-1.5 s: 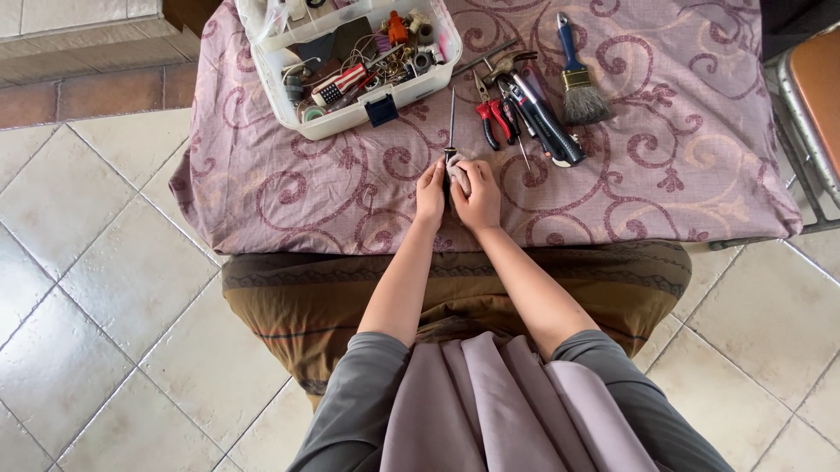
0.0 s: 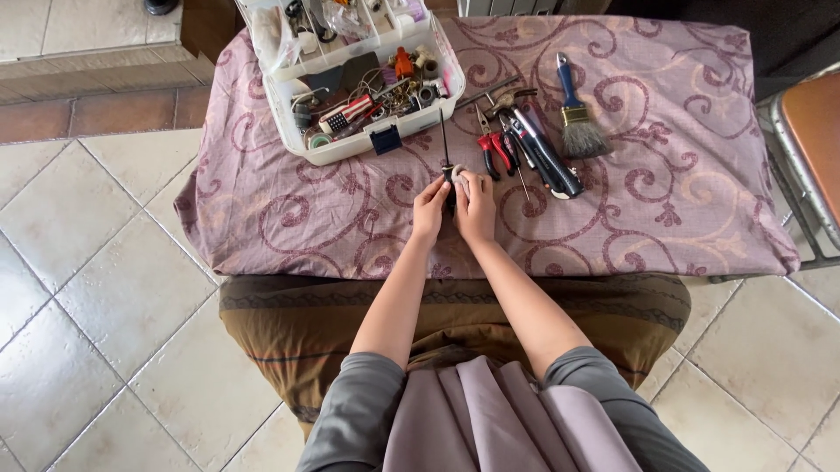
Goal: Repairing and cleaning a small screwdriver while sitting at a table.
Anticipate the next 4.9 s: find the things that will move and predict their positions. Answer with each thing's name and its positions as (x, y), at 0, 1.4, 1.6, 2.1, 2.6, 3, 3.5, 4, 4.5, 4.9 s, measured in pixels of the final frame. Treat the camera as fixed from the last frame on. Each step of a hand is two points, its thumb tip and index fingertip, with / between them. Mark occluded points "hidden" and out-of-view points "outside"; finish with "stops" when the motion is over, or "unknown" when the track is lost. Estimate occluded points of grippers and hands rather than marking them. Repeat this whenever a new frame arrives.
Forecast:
small pale cleaning cloth: (461, 181) (460, 186) (455, 199) (462, 190) (469, 185) (457, 200) (455, 199) (467, 186) (462, 191) (460, 193)
right hand: (456, 183)/(462, 172) (458, 188)/(463, 179) (451, 200)/(454, 191) (459, 189)/(465, 179) (464, 185)/(469, 176) (452, 202)/(456, 195) (452, 198)/(457, 191) (463, 186)/(470, 175) (455, 193)/(461, 185) (458, 191)/(462, 181)

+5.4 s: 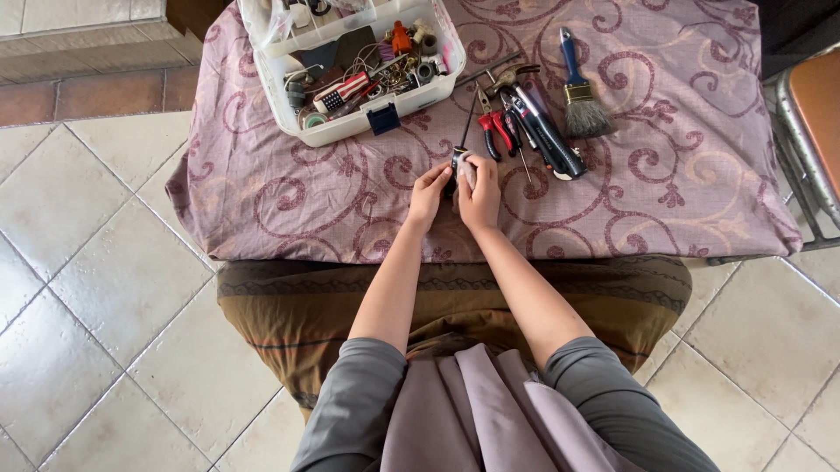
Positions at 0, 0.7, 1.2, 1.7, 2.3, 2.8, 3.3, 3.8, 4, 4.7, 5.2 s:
screwdriver with black and yellow handle: (461, 149) (458, 149) (457, 146) (447, 144) (447, 144) (460, 150) (459, 151) (443, 144) (462, 151) (460, 151) (451, 147)
small pale cleaning cloth: (467, 169) (467, 171) (466, 171) (458, 180) (456, 179) (468, 169) (463, 173) (452, 181) (467, 170) (470, 169) (460, 177)
right hand: (460, 170)/(466, 160) (464, 167)/(470, 157) (457, 173)/(463, 164) (451, 182)/(456, 172) (453, 178)/(460, 174) (464, 165)/(470, 156) (453, 175)/(460, 166) (447, 185)/(452, 174) (457, 171)/(464, 163) (462, 168)/(469, 158) (453, 178)/(459, 170)

